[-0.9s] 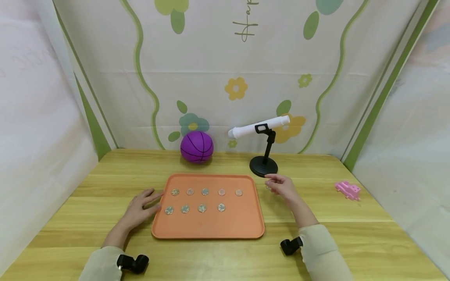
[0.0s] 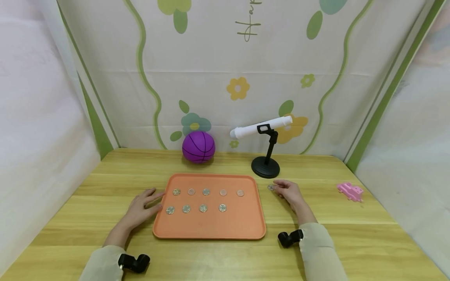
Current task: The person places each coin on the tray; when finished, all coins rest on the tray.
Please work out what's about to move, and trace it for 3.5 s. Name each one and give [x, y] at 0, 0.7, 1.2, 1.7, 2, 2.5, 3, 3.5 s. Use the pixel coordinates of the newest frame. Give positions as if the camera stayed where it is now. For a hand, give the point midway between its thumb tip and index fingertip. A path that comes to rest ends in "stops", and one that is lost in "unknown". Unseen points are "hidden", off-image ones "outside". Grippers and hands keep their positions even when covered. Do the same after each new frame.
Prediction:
silver coin: [271, 187] [271, 188] [271, 189] [273, 190] [270, 189] [253, 193] [241, 203] hidden
right hand: [275, 185] [271, 188] [273, 190] [271, 189] [269, 189] [254, 193] [241, 204] unknown

